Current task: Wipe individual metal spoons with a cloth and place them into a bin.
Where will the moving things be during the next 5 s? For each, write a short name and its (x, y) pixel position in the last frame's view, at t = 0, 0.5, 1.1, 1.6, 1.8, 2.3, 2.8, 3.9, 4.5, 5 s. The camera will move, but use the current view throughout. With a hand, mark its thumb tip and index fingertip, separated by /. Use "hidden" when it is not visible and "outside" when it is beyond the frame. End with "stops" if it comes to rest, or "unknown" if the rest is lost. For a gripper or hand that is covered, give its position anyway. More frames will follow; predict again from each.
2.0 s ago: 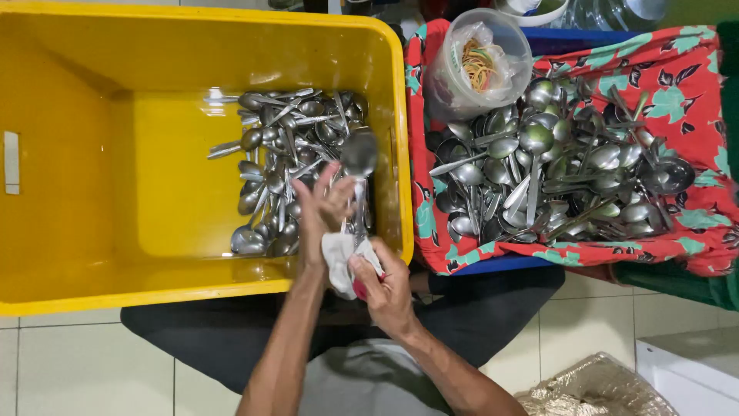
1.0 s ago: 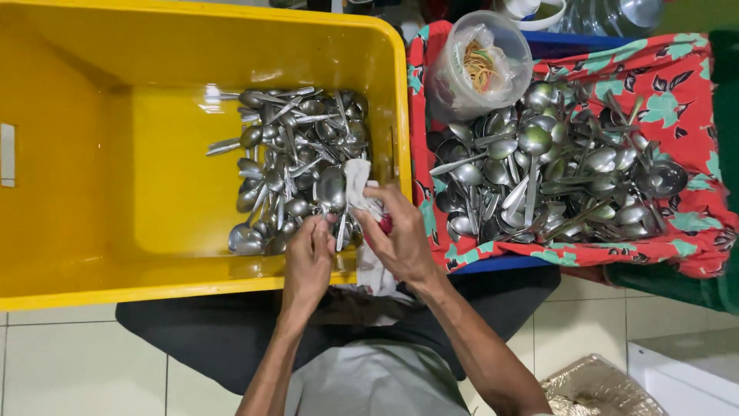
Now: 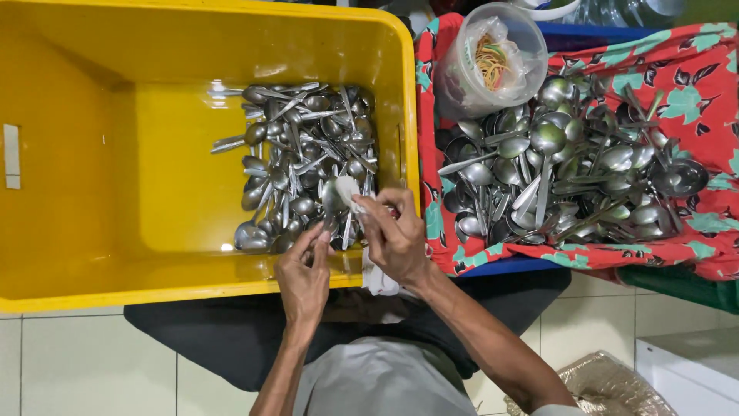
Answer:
white and pink floral cloth: (372, 240) (376, 237) (365, 246) (355, 253) (354, 272) (362, 335) (435, 307) (426, 283) (404, 320) (408, 302)
metal spoon: (329, 217) (335, 226) (340, 252) (327, 243) (336, 235) (276, 189) hidden hidden hidden hidden
left hand: (323, 240)/(325, 223) (333, 252)/(334, 234) (315, 204)/(337, 190) (296, 200)/(323, 203) (316, 198)/(337, 212) (245, 159)/(271, 152) (393, 331)/(403, 297) (408, 380)/(376, 233) (362, 309)/(371, 334) (355, 315)/(361, 273)
right hand: (364, 213)/(355, 195) (383, 184)/(379, 204) (373, 210)/(351, 202) (353, 223)/(342, 209) (334, 254)/(329, 257) (334, 340)/(331, 342) (465, 305)/(442, 270) (475, 298)/(456, 260) (450, 362)/(410, 271) (455, 300)/(434, 292)

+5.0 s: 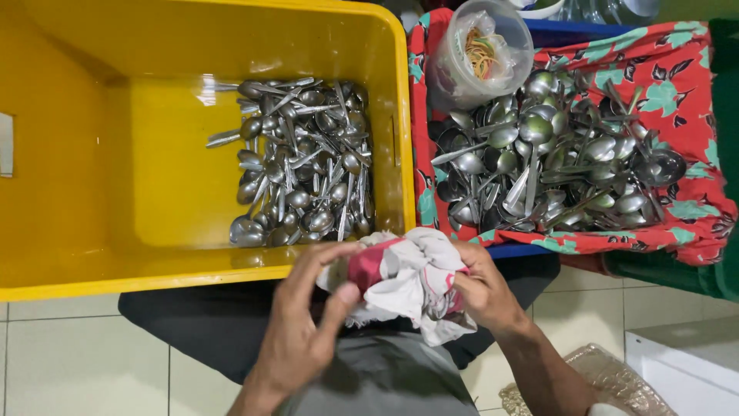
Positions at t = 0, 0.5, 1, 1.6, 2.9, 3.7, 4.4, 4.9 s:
white and pink floral cloth: (404, 281) (409, 304) (399, 274) (384, 240) (388, 227) (386, 229) (382, 231) (378, 234)
metal spoon: hidden hidden hidden hidden hidden hidden (279, 225) (307, 221)
left hand: (353, 291)/(358, 252) (383, 282)/(388, 305) (384, 226)/(353, 256) (361, 198)/(353, 205) (296, 183)/(297, 180) (286, 187)/(286, 181) (283, 220)/(279, 222) (297, 237)/(303, 233)
right hand: (449, 280)/(429, 273) (444, 345)/(395, 271) (474, 323)/(407, 259) (407, 231)/(406, 230) (390, 217)/(383, 199) (382, 213)/(388, 210) (379, 220)/(382, 209) (338, 220)/(338, 213)

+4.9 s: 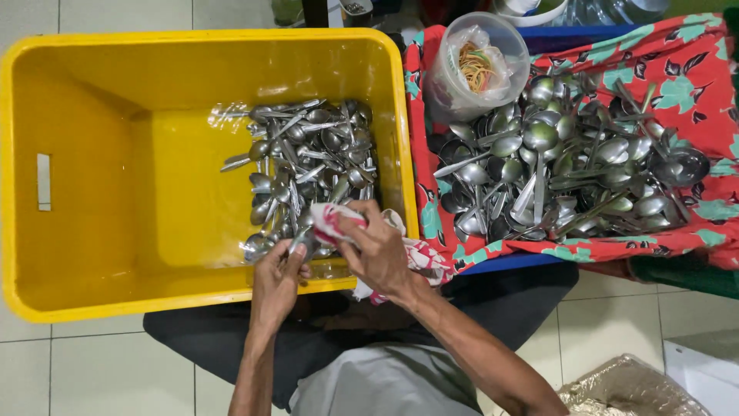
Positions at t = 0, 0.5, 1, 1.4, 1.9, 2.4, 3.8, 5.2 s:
white and pink floral cloth: (375, 245) (383, 246) (418, 228) (410, 233) (354, 240) (368, 252) (365, 237) (342, 230)
metal spoon: (309, 235) (320, 240) (275, 211) (308, 231) (306, 213) (324, 232) (336, 187) (322, 236)
left hand: (300, 251)/(306, 247) (308, 269)/(314, 266) (255, 253)/(263, 252) (277, 248)/(279, 252) (291, 214)/(285, 228) (289, 214)/(302, 225) (341, 215)/(341, 201) (330, 255)/(340, 266)
right hand: (336, 233)/(335, 226) (342, 223)/(335, 203) (469, 172)/(454, 170) (449, 232)/(431, 213) (321, 237)/(327, 228) (345, 249)/(354, 249) (343, 207)/(346, 222) (330, 228)/(320, 200)

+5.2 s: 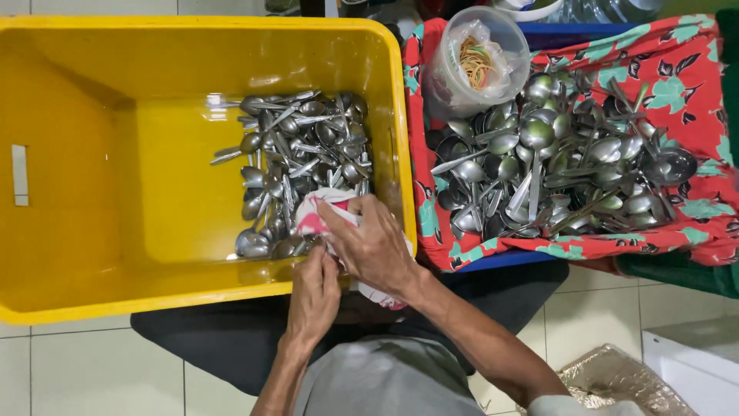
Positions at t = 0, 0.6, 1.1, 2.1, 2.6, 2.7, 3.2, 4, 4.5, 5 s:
white and pink floral cloth: (341, 231) (360, 240) (371, 232) (353, 241) (354, 253) (355, 253) (353, 264) (363, 261) (358, 247) (369, 272)
metal spoon: (320, 237) (311, 231) (329, 235) (320, 259) (316, 238) (314, 238) (296, 251) (305, 244) (314, 244) (338, 210)
left hand: (327, 255)/(338, 266) (311, 249)/(322, 240) (329, 254)/(342, 248) (286, 199)/(315, 189) (290, 202)/(325, 201) (289, 203)/(323, 202) (239, 200)/(276, 227) (315, 245)/(323, 231) (311, 269)/(309, 243) (357, 247)/(350, 205)
right hand: (328, 229)/(318, 200) (348, 216)/(348, 207) (374, 183)/(370, 183) (360, 231)/(348, 224) (321, 262)/(316, 238) (319, 263)/(318, 236) (304, 272)/(312, 263) (366, 256)/(361, 236) (344, 253)/(335, 238) (337, 254)/(337, 254)

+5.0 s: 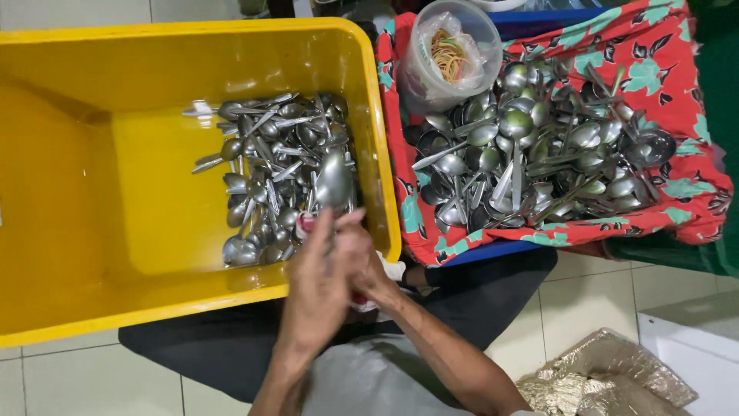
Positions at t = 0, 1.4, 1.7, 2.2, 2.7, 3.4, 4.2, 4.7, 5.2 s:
white and pink floral cloth: (364, 268) (412, 297) (425, 323) (412, 246) (367, 242) (372, 251) (380, 236) (390, 215) (377, 228)
metal spoon: (331, 206) (473, 110) stops
metal spoon: hidden hidden hidden hidden hidden hidden (221, 187) (284, 199) (300, 216)
left hand: (348, 243)/(339, 201) (384, 320)/(355, 274) (425, 370)/(431, 344) (400, 316)/(377, 258) (223, 185)/(220, 170) (260, 153)/(258, 153) (181, 204)/(183, 202) (264, 227)/(269, 226) (280, 242)/(293, 239)
right hand: (331, 251)/(331, 250) (447, 319)/(424, 273) (445, 332)/(450, 289) (404, 240)/(400, 237) (359, 242)/(368, 231) (356, 248)/(370, 238) (371, 235)/(368, 225) (395, 187)/(376, 179) (323, 193)/(310, 162)

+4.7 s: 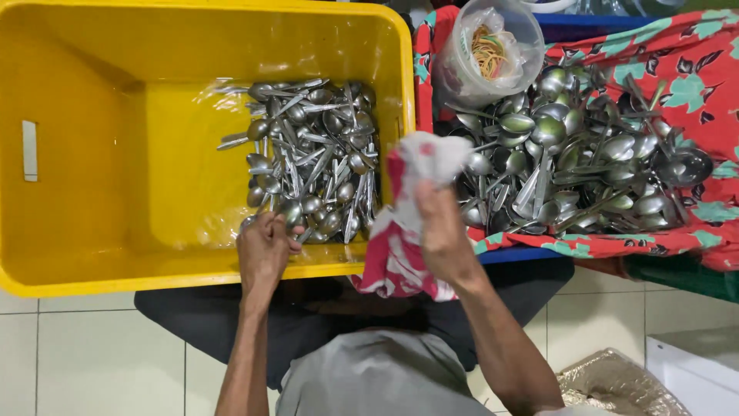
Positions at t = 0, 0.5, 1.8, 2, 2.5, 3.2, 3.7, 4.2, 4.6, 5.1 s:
white and pink floral cloth: (410, 220) (393, 231) (394, 235) (391, 235) (381, 241) (373, 244) (387, 236) (384, 247) (395, 258) (378, 244)
metal spoon: (303, 194) (318, 212) (305, 202) (300, 201) (293, 201) (301, 198) (362, 130) (354, 146) (309, 193) (337, 222)
left hand: (282, 221)/(285, 219) (297, 237)/(309, 234) (281, 201)/(287, 201) (263, 196)/(274, 203) (256, 191)/(263, 200) (277, 186)/(287, 191) (324, 211)/(319, 195) (342, 229)/(340, 211) (306, 210)/(327, 213) (333, 239)/(346, 243)
right hand: (419, 192)/(399, 182) (342, 192)/(332, 159) (322, 213)/(319, 203) (316, 218)/(319, 207) (324, 225)/(328, 217) (326, 237)/(328, 233) (362, 195)/(369, 201) (353, 209)/(360, 216) (403, 226)/(388, 211) (349, 193)/(349, 192)

